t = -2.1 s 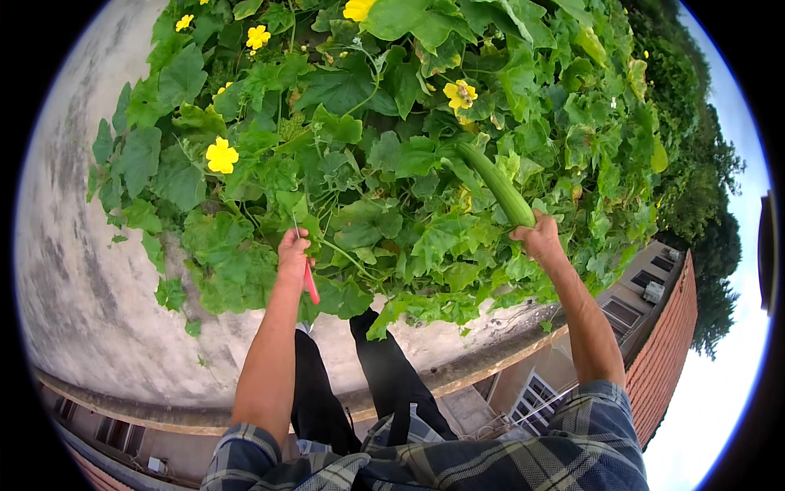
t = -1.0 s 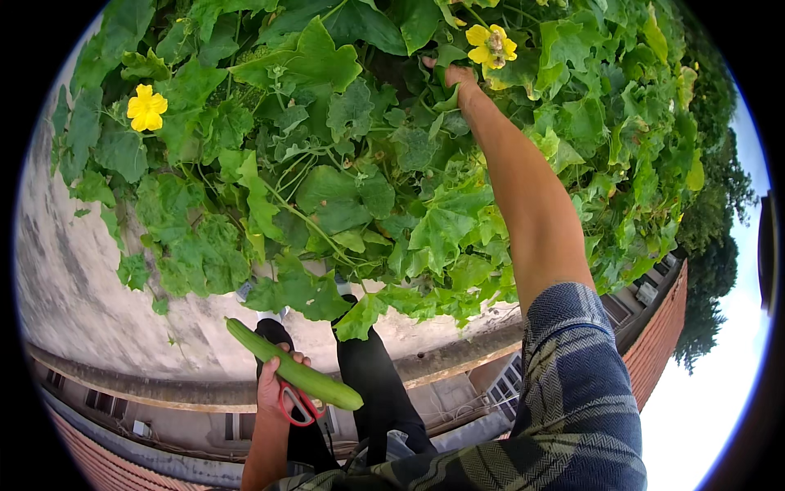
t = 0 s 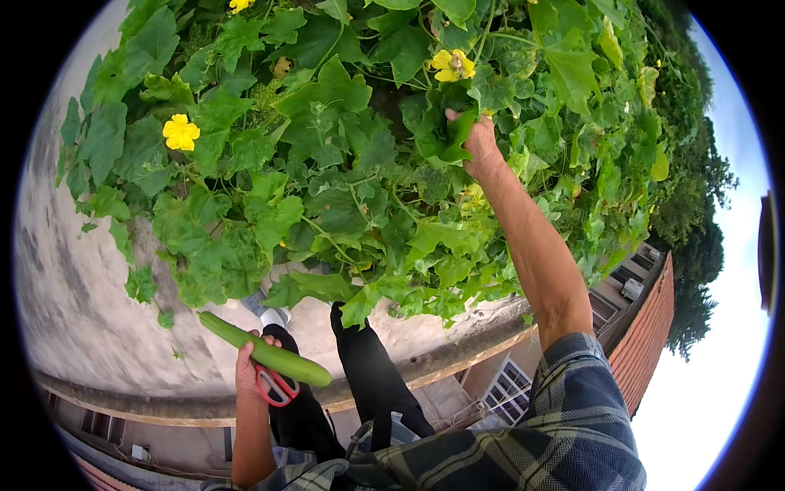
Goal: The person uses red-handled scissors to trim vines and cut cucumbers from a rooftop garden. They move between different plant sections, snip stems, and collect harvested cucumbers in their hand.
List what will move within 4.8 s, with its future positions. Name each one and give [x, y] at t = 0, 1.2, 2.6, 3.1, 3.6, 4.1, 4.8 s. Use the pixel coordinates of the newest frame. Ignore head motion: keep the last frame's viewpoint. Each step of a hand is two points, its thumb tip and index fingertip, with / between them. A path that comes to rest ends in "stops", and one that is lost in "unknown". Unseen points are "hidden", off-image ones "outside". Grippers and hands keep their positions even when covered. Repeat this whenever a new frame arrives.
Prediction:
long green cucumber: [266, 351] [287, 347] [259, 365] [266, 367] [273, 366] [280, 365] [294, 396]
red-handled scissors: [271, 382] [291, 383] [270, 405] [275, 405] [280, 403] [287, 404] [303, 446]
leafy vine shoot with white flower: [368, 184] [418, 199] [434, 228] [439, 229] [439, 227] [438, 246] [450, 319]
left hand: [252, 343]/[259, 335] [276, 338]/[281, 329] [256, 359]/[258, 348] [265, 361]/[266, 349] [272, 361]/[273, 350] [280, 359]/[280, 348] [298, 398]/[293, 363]
right hand: [456, 123]/[455, 114] [528, 191]/[513, 183] [545, 219]/[534, 215] [538, 211]/[527, 207] [535, 204]/[522, 199] [524, 234]/[506, 228] [538, 329]/[531, 305]

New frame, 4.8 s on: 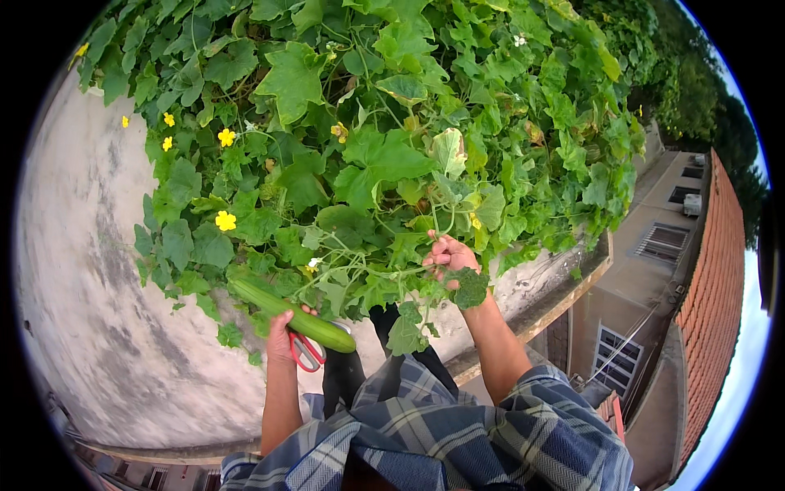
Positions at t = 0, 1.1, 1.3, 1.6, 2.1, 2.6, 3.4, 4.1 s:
long green cucumber: [293, 315] [281, 301] [274, 348] [275, 367] [279, 359] [264, 377] [234, 394] [220, 384]
red-handled scissors: [303, 350] [294, 337] [287, 375] [288, 390] [291, 387] [278, 404] [249, 421] [237, 411]
leafy vine shoot with white flower: [399, 268] [408, 229] [418, 227] [422, 237] [392, 275] [378, 297] [314, 246] [343, 47]
left hand: [291, 312]/[293, 301] [271, 300]/[277, 284] [264, 344]/[267, 333] [264, 361]/[268, 353] [270, 356]/[273, 346] [257, 373]/[260, 364] [231, 392]/[234, 384] [225, 384]/[230, 376]
right hand: [440, 248]/[432, 235] [458, 217]/[439, 210] [482, 222]/[461, 214] [479, 230]/[459, 229] [443, 254]/[400, 258] [394, 286]/[377, 286] [286, 268]/[294, 265] [415, 74]/[424, 71]

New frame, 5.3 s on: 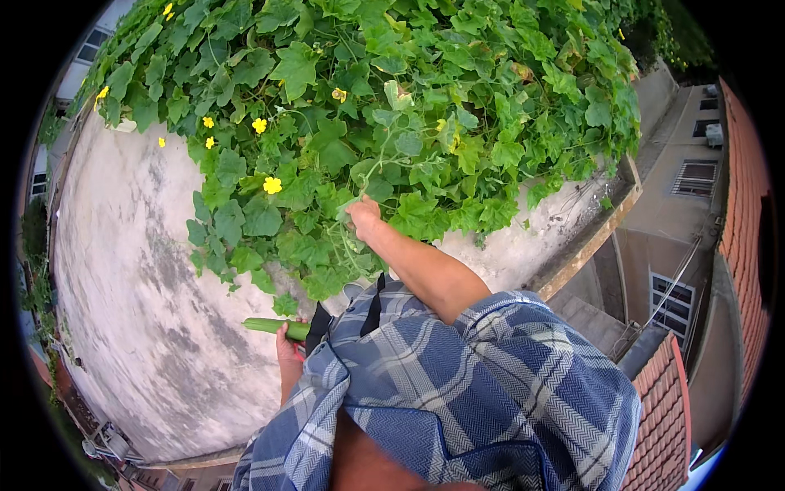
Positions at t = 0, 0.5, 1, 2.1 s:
long green cucumber: [282, 328] [265, 375] [277, 362] [282, 375]
red-handled scissors: [298, 349] [275, 388] [291, 382] [296, 389]
leafy vine shoot with white flower: [364, 190] [353, 197] stops
left hand: [285, 325]/[291, 322] [256, 368]/[268, 366] [269, 356]/[279, 354] [270, 367]/[280, 367]
right hand: [349, 209]/[359, 194] [326, 273]/[325, 258] [411, 304]/[413, 305] [439, 323]/[437, 322]

